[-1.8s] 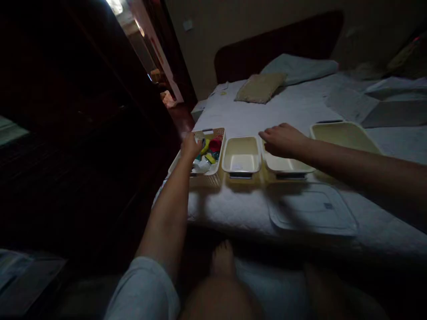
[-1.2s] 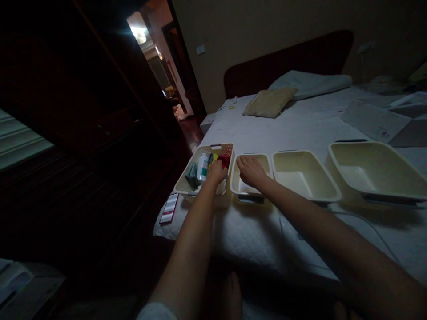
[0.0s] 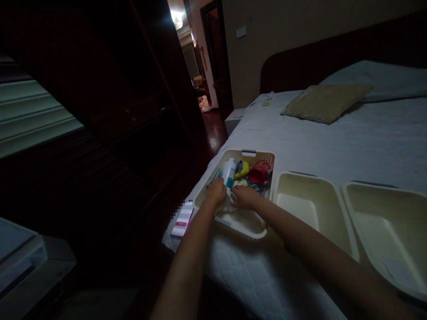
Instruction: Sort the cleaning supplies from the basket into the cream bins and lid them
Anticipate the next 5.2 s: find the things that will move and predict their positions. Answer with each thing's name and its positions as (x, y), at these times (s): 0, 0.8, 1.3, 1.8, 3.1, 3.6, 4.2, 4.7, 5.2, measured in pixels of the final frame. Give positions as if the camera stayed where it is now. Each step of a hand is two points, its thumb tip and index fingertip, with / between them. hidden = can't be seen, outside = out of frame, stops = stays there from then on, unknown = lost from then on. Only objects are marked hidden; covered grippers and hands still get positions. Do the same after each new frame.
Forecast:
clear pump soap bottle: (232, 195) (234, 201) (236, 201) (245, 174) outside outside (402, 224) (413, 241) (424, 247)
left hand: (224, 185)/(224, 181) (223, 186)/(225, 184) (219, 184)/(223, 185) (211, 173)/(215, 174) (399, 233)/(369, 216) outside/(405, 231) outside/(366, 227) outside/(373, 237) outside/(380, 239)
right hand: (233, 204)/(233, 194) (238, 214)/(236, 198) (241, 214)/(238, 197) (242, 185)/(247, 170) outside/(409, 221) outside/(407, 212) outside outside/(421, 225) outside

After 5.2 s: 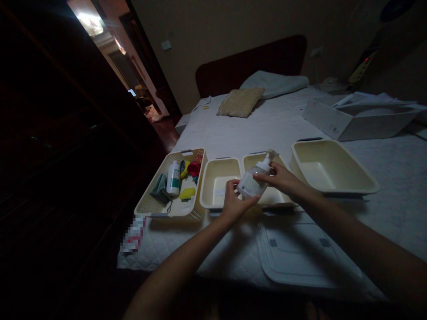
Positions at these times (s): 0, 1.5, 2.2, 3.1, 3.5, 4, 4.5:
clear pump soap bottle: (254, 180) (253, 178) (256, 181) (253, 176) (252, 175) (243, 173) (251, 174)
left hand: (260, 196)/(241, 184) (256, 188)/(244, 185) (244, 183)/(245, 184) (238, 177)/(250, 179) (239, 177)/(244, 179) (243, 180)/(233, 180) (256, 190)/(238, 181)
right hand: (251, 175)/(258, 168) (263, 165)/(260, 163) (254, 174)/(254, 169) (258, 171)/(251, 162) (260, 167)/(255, 161) (252, 169)/(254, 167) (251, 170)/(254, 167)

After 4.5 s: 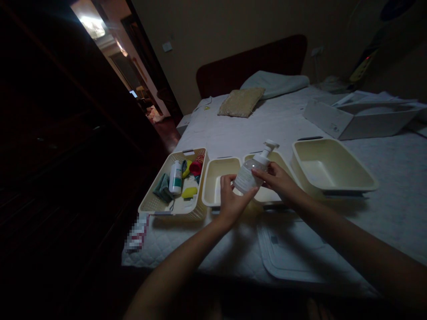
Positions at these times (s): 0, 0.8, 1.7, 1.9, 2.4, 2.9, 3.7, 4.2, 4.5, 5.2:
clear pump soap bottle: (252, 172) (256, 172) (246, 167) (244, 166) (255, 172) (257, 171) (257, 178) (249, 171) (247, 170) (256, 171)
left hand: (257, 188)/(239, 179) (243, 178)/(251, 178) (241, 177)/(231, 176) (245, 180)/(228, 173) (256, 193)/(236, 178) (256, 192)/(239, 178) (239, 176)/(248, 177) (240, 176)/(240, 177) (243, 178)/(235, 176) (244, 179)/(241, 175)
right hand: (252, 169)/(255, 166) (255, 165)/(255, 161) (256, 166)/(259, 160) (255, 165)/(256, 164) (256, 161)/(254, 162) (257, 163)/(258, 161) (258, 168)/(255, 163) (259, 161)/(260, 159) (253, 165)/(253, 167) (262, 163)/(258, 164)

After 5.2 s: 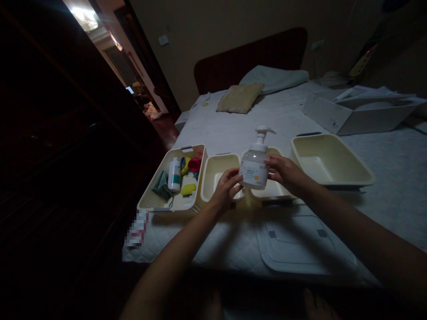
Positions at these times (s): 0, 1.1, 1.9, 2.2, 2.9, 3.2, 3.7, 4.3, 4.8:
clear pump soap bottle: (254, 166) (252, 168) (274, 160) (308, 149) (347, 143) (353, 147) (332, 162) (320, 173) (321, 177)
left hand: (243, 175)/(240, 171) (249, 180)/(243, 175) (271, 174)/(261, 168) (304, 163)/(293, 158) (330, 189)/(329, 191) (333, 197)/(332, 201) (327, 204)/(322, 204) stops
right hand: (261, 159)/(256, 160) (256, 163)/(252, 157) (273, 158)/(273, 151) (306, 147)/(304, 139) (339, 145)/(343, 133) (343, 148)/(349, 137) (323, 163)/(329, 154) (313, 175)/(320, 171) (313, 177)/(324, 170)

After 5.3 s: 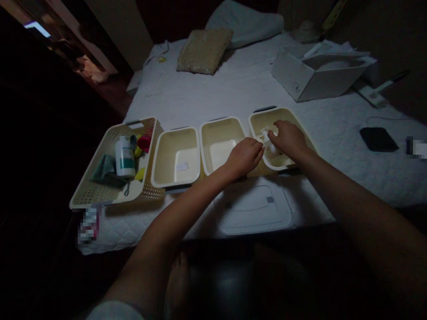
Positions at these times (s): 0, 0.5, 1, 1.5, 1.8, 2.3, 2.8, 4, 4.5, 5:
clear pump soap bottle: (270, 146) (263, 153) stops
white bottle with teal label: (125, 157) (125, 157) (125, 157) (125, 157) (125, 157) (125, 157) (123, 153) (130, 158) (126, 145) (145, 135)
left hand: (264, 149)/(260, 151) (165, 146)/(166, 143) (125, 171)/(125, 169) (133, 181)/(127, 176) (128, 182)/(124, 177) (131, 178)/(126, 174) (125, 167)/(120, 163) (139, 166)/(122, 164) (131, 161)/(118, 154) (140, 159)/(132, 140)
right hand: (269, 131)/(274, 125) (191, 147)/(191, 135) (148, 161)/(151, 152) (137, 170)/(140, 167) (140, 174)/(142, 170) (143, 178)/(141, 168) (140, 174)/(142, 166) (135, 174)/(140, 171) (130, 157)/(128, 152) (120, 98)/(128, 96)

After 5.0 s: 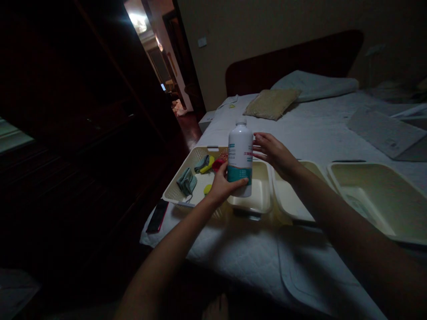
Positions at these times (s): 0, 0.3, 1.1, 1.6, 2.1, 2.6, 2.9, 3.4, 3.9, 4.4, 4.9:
white bottle with teal label: (240, 160) (261, 178) (282, 189) (283, 196) (269, 191) (262, 186) (266, 186) (280, 183) (285, 194) (273, 192) (257, 186)
left hand: (249, 179)/(235, 162) (268, 199)/(252, 178) (271, 206)/(268, 194) (278, 215)/(277, 201) (270, 205)/(266, 197) (271, 200)/(257, 195) (275, 205)/(257, 200) (272, 195)/(263, 191) (272, 209)/(284, 206) (265, 205)/(273, 204) (258, 198)/(255, 197)
right hand: (255, 136)/(250, 135) (261, 161)/(265, 151) (283, 172)/(279, 155) (286, 179)/(275, 161) (274, 173)/(270, 156) (255, 171)/(266, 162) (257, 174)/(272, 166) (273, 174)/(283, 153) (289, 169)/(279, 167) (278, 172)/(270, 167) (268, 169)/(269, 168)

